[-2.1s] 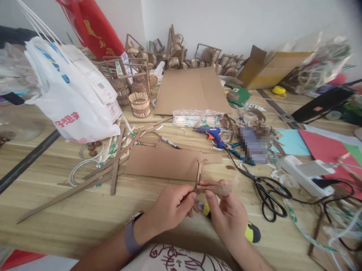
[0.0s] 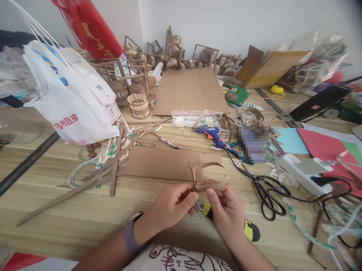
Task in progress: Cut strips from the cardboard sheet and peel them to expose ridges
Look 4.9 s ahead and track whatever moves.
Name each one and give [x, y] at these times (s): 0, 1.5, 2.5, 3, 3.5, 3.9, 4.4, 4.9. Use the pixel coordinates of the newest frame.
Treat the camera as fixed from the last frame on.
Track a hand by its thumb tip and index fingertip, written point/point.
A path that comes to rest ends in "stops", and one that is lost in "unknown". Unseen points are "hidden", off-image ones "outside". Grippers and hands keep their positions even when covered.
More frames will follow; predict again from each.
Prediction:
narrow ridged cardboard strip: [194, 181] [196, 183] [194, 183] [191, 183] [192, 184] [195, 186] [198, 188] [202, 196]
curled brown paper layer: [219, 176] [226, 173] [230, 172] [228, 174] [234, 177] [241, 172] [243, 170] [202, 170]
left hand: [199, 192]/[199, 202] [195, 192]/[199, 203] [198, 191]/[200, 201] [195, 188]/[196, 198] [196, 188]/[197, 199] [196, 191]/[198, 203] [200, 193]/[197, 208] [203, 202]/[198, 218]
right hand: [207, 188]/[202, 188] [204, 188]/[201, 187] [206, 188]/[202, 186] [198, 190]/[193, 187] [200, 192]/[196, 190] [205, 187]/[201, 187] [227, 173]/[225, 173] [213, 182]/[215, 191]

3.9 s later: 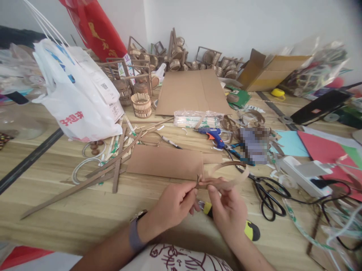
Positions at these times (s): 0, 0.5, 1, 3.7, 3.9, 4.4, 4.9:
narrow ridged cardboard strip: [197, 184] [200, 187] [205, 194] hidden hidden hidden hidden
curled brown paper layer: [243, 172] [245, 170] [205, 169] hidden hidden hidden hidden
rectangular cardboard sheet: [165, 163] [165, 163] [165, 163] [165, 163] [165, 163] [173, 161] [190, 186]
left hand: [198, 190]/[200, 201] [202, 191]/[199, 206] [206, 200]/[200, 216] [103, 158]/[99, 171] [111, 157]/[99, 158] [147, 167]/[143, 159] [160, 205]/[170, 181]
right hand: [207, 186]/[203, 185] [229, 172]/[227, 173] [216, 181]/[217, 190] [241, 193]/[234, 187] [212, 185]/[208, 169] [201, 180]/[196, 152] [229, 208]/[216, 181]

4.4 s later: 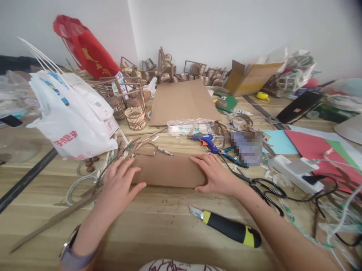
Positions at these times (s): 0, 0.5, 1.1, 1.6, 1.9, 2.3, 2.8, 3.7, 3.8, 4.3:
rectangular cardboard sheet: [169, 171] [187, 195] [186, 185] [184, 188] [184, 183] stops
wide flat cardboard strip: [208, 164] [208, 164] [173, 162] [182, 177] [185, 186] [185, 188] stops
left hand: [143, 180]/[139, 172] [158, 219]/[167, 192] [157, 199]/[165, 183] [160, 201]/[165, 192] [156, 194]/[164, 185] [151, 192]/[160, 189] [145, 194]/[156, 191] stops
right hand: [197, 188]/[190, 159] [228, 214]/[213, 188] [203, 162]/[198, 158] [215, 178]/[202, 170] [212, 188]/[200, 178] [224, 192]/[214, 183] [229, 192]/[216, 185] [228, 194]/[216, 189] stops

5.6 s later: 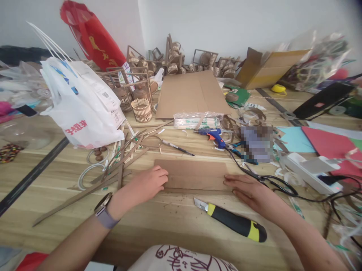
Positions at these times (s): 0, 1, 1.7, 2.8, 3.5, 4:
black and clear pen: [178, 148] [178, 148] [178, 148] [194, 144] [228, 198] [245, 199]
left hand: [161, 186]/[164, 186] [162, 185]/[168, 185] [178, 178]/[198, 184] [188, 180]/[203, 183] [182, 180]/[210, 184] [181, 178]/[209, 184]
right hand: [234, 189]/[222, 185] [231, 188]/[223, 186] [232, 188]/[223, 187] [193, 145]/[195, 148] [206, 193]/[204, 194] [219, 191]/[216, 195]

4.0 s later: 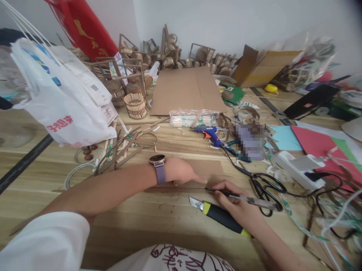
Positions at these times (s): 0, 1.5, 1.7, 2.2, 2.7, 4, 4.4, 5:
black and clear pen: [240, 198] [226, 226] [221, 194] [214, 193] [214, 193] [213, 212] [184, 211] [167, 203]
left hand: [177, 177]/[204, 183] [177, 180]/[200, 180] [178, 180]/[190, 184] [173, 183]/[185, 184] [172, 182]/[186, 184] [168, 175]/[187, 185] [172, 178]/[185, 185] [170, 176]/[177, 183]
right hand: [214, 190]/[211, 193] [201, 208]/[192, 214] [207, 185]/[203, 179] [204, 186]/[198, 182] [204, 185]/[198, 182] [198, 201]/[188, 188] [165, 201]/[159, 203] [154, 193]/[147, 192]

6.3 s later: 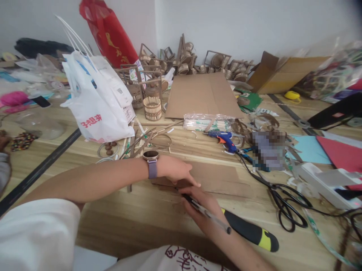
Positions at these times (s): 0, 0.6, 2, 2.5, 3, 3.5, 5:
wide flat cardboard strip: [201, 187] [201, 187] [202, 172] [202, 166] [201, 160] [199, 156] [199, 156]
black and clear pen: [205, 212] [183, 204] [219, 151] stops
black and yellow utility knife: [243, 227] [243, 227] [243, 227] [248, 216] [258, 234] [252, 235] [208, 195]
left hand: [176, 177]/[198, 188] [179, 176]/[197, 189] [189, 173]/[195, 172] [196, 187]/[192, 180] [197, 199]/[195, 178] [196, 199]/[193, 174] [191, 202]/[191, 174]
right hand: [185, 198]/[178, 196] [170, 194]/[163, 191] [227, 199]/[228, 193] [248, 218]/[239, 220] [245, 217]/[242, 229] [244, 229]/[228, 211] [204, 195]/[206, 195]

